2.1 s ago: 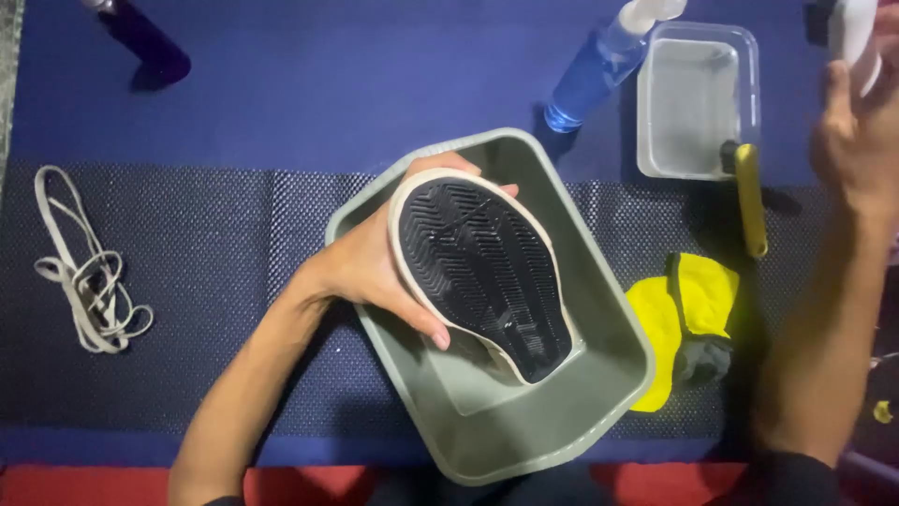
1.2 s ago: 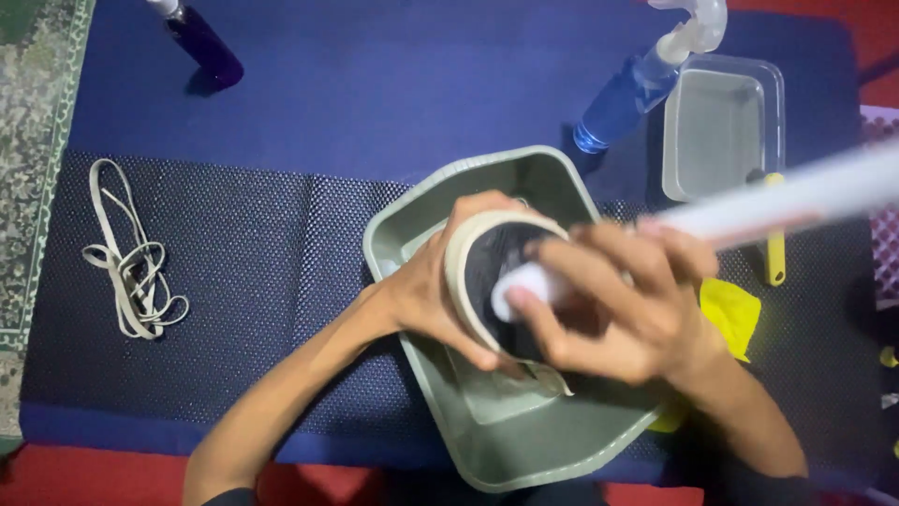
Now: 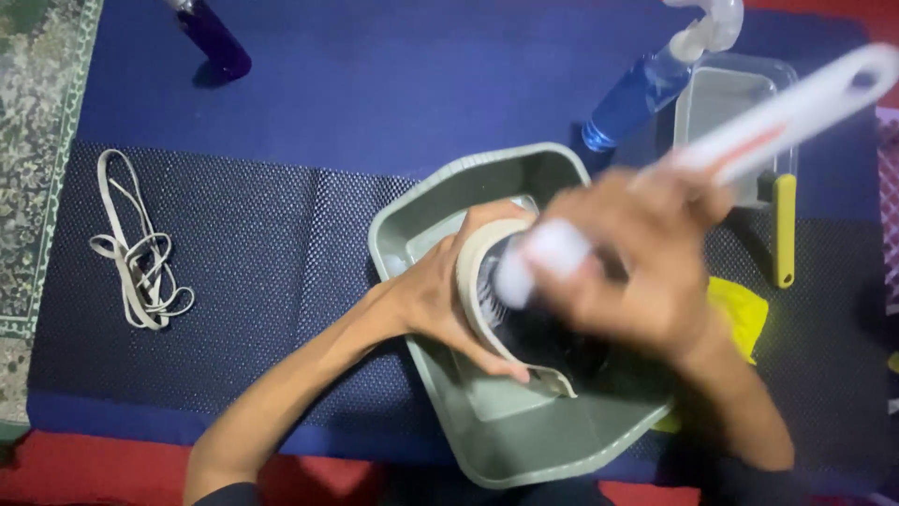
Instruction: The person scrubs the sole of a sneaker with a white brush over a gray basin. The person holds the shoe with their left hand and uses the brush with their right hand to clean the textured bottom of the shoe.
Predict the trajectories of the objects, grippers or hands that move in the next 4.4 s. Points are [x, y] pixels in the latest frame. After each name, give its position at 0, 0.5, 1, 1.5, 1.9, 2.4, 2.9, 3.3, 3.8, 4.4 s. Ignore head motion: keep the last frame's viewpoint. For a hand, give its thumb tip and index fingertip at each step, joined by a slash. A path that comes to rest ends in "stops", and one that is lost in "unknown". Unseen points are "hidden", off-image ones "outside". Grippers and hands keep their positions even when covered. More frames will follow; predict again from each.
white long-handled brush: [698, 166] [718, 125] [709, 137] [704, 168] [735, 162] [741, 163] [751, 158] [728, 219] [721, 223] [736, 203]
left hand: [510, 379]/[519, 215] [515, 370]/[527, 206] [514, 372]/[529, 204] [512, 378]/[532, 213] [514, 373]/[534, 213] [513, 377]/[541, 219] [515, 373]/[531, 208] [511, 378]/[537, 217] [510, 383]/[537, 221] [512, 364]/[531, 202]
right hand: [543, 256]/[551, 220] [588, 201]/[549, 218] [571, 203]/[545, 191] [581, 248]/[588, 204] [606, 238]/[601, 245] [596, 222]/[605, 246] [602, 215]/[602, 241] [569, 325]/[559, 283] [568, 331]/[573, 287] [570, 279]/[579, 283]

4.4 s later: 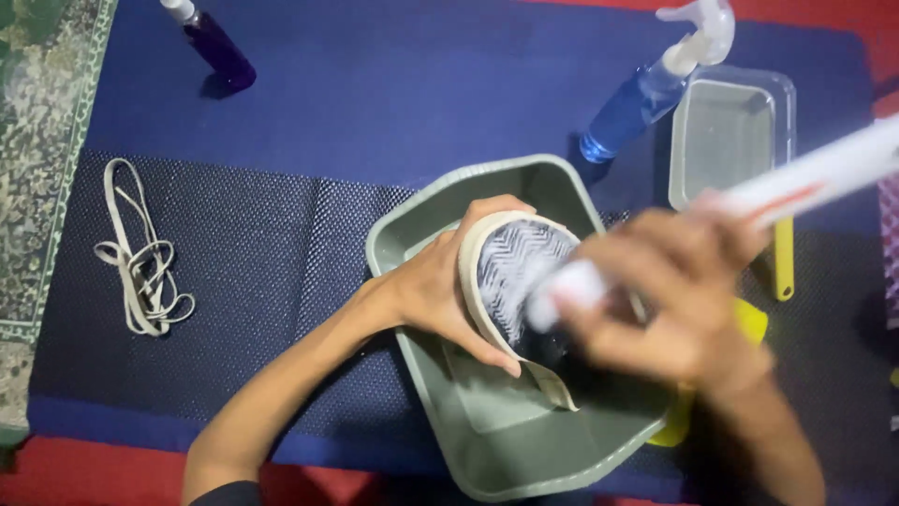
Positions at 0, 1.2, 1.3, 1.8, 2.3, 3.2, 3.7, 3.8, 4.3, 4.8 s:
white long-handled brush: [723, 214] [695, 167] [695, 185] [674, 177] [759, 180] [724, 243] [729, 238] [770, 184] [746, 210] [753, 233]
left hand: [505, 372]/[525, 211] [506, 379]/[525, 215] [502, 378]/[521, 218] [504, 378]/[520, 214] [507, 381]/[540, 225] [503, 383]/[530, 226] [505, 380]/[529, 221] [505, 377]/[530, 216] [502, 380]/[527, 224] [502, 380]/[534, 225]
right hand: [562, 288]/[569, 292] [529, 244]/[553, 240] [513, 269]/[538, 297] [547, 258]/[543, 259] [597, 243]/[616, 258] [579, 338]/[577, 299] [577, 335]/[588, 296] [610, 253]/[624, 273] [615, 278]/[625, 269] [572, 311]/[567, 331]

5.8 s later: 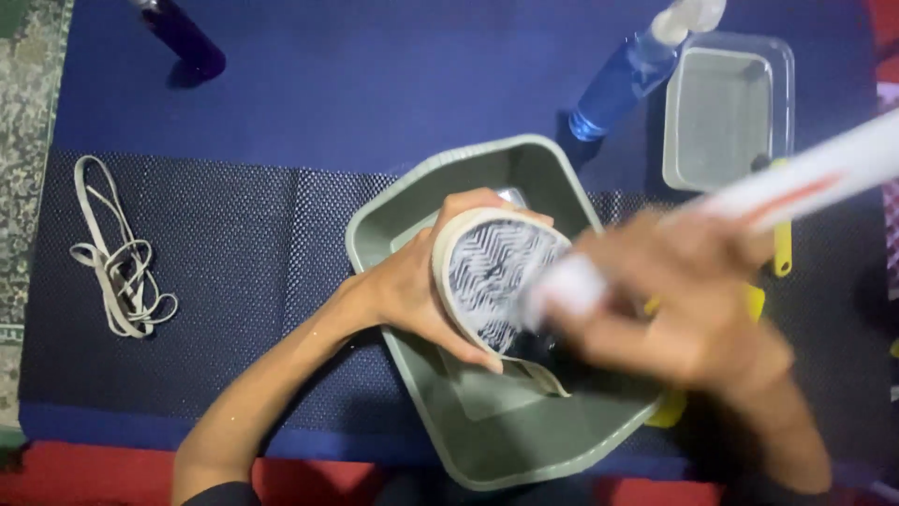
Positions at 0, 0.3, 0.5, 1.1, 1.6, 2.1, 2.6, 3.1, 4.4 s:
white long-handled brush: [719, 214] [750, 181] [744, 201] [732, 249] [738, 263] [746, 241] [756, 234] [789, 198] [719, 234]
right hand: [567, 291]/[579, 259] [586, 223]/[582, 249] [598, 270]/[608, 297] [565, 326]/[550, 344] [561, 341]/[537, 349] [585, 320]/[567, 331] [598, 312]/[606, 336] [591, 274]/[621, 292] [531, 304]/[517, 325]

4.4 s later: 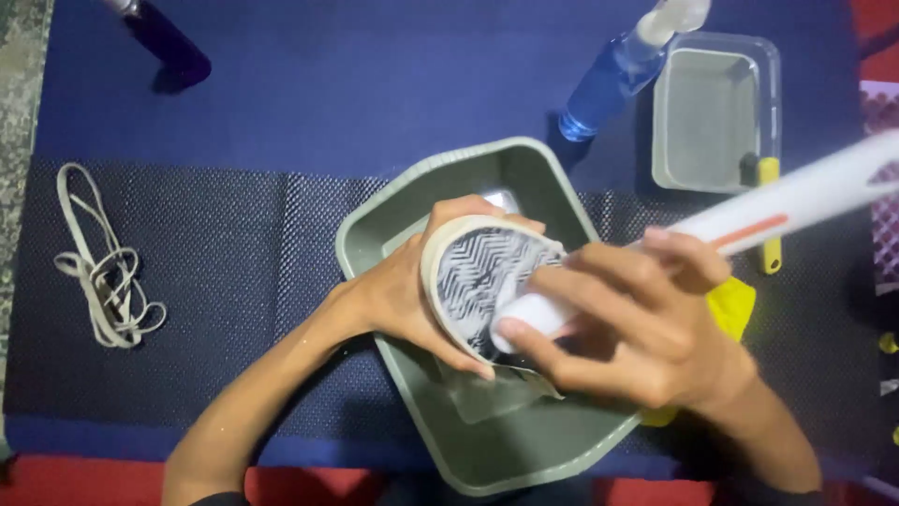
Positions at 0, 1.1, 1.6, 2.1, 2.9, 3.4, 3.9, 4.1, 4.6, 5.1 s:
white long-handled brush: [709, 236] [644, 180] [627, 221] [670, 192] [666, 276] [679, 260] [703, 259] [693, 266] [718, 251] [719, 241]
left hand: [480, 384]/[497, 218] [476, 374]/[490, 200] [472, 361]/[493, 208] [483, 366]/[494, 194] [467, 365]/[497, 213] [483, 358]/[498, 206] [486, 370]/[503, 203] stops
right hand: [523, 308]/[510, 330] [480, 265]/[437, 287] [445, 338]/[448, 339] [512, 243]/[501, 275] [485, 364]/[471, 379] [507, 370]/[537, 345] [547, 338]/[535, 341] [536, 360]/[529, 360] [559, 305]/[549, 318] [561, 310]/[555, 323]

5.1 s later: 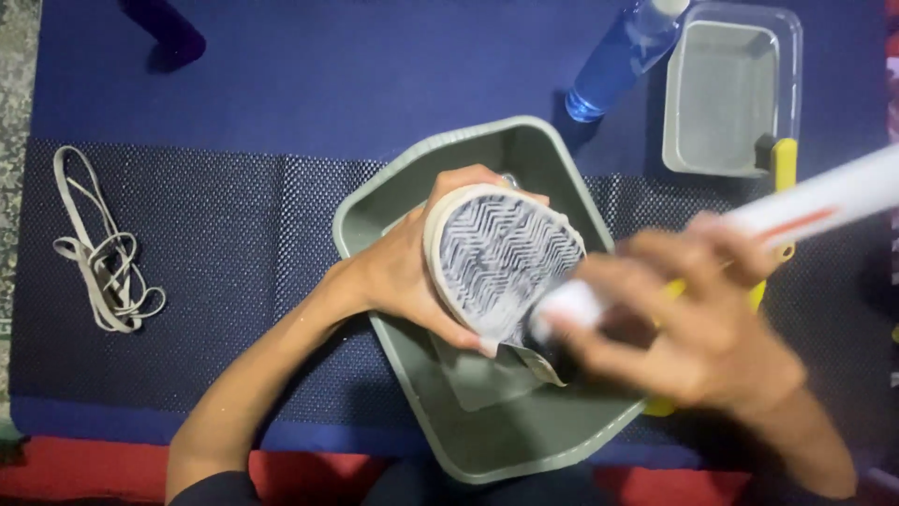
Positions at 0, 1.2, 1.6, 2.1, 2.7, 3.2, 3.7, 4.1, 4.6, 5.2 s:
white long-handled brush: [737, 232] [761, 208] [778, 210] [782, 199] [748, 234] [785, 208] [780, 213] [733, 262] [742, 248] [703, 282]
right hand: [562, 302]/[555, 317] [586, 283]/[616, 312] [604, 276]/[636, 302] [597, 277]/[621, 280] [592, 308]/[605, 327] [615, 272]/[635, 289] [596, 277]/[607, 298] [566, 357]/[566, 351] [585, 319]/[598, 338] [523, 374]/[544, 377]

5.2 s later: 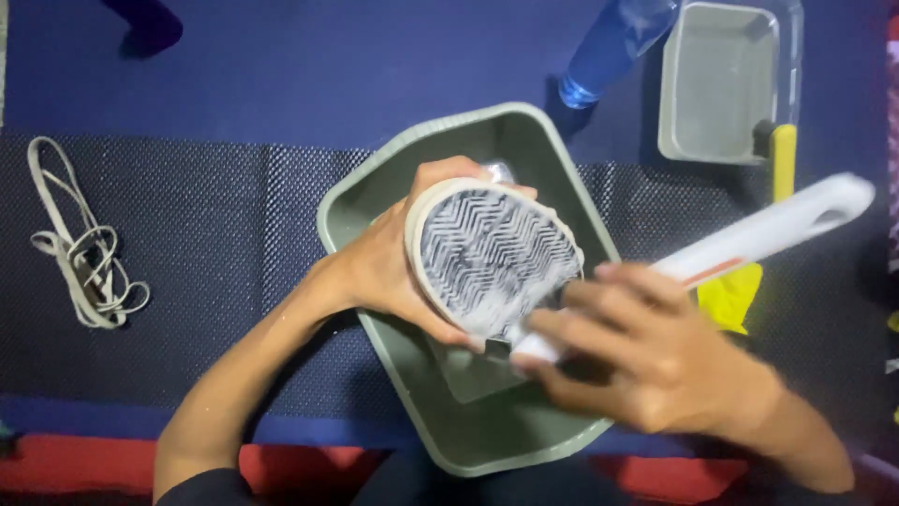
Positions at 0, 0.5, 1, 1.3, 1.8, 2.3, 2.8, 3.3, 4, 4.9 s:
white long-handled brush: [695, 263] [707, 226] [729, 191] [726, 205] [716, 186] [702, 189] [691, 169] [694, 178] [653, 128] [602, 125]
left hand: [472, 355]/[484, 184] [481, 346]/[478, 173] stops
right hand: [517, 366]/[538, 367] [550, 324]/[555, 336] [563, 255]/[562, 280] [568, 270]/[603, 263] [572, 255]/[597, 246] [555, 264]/[572, 262] [526, 257]/[538, 265] [523, 234]/[502, 264] [479, 218]/[466, 244] [439, 231]/[427, 267]

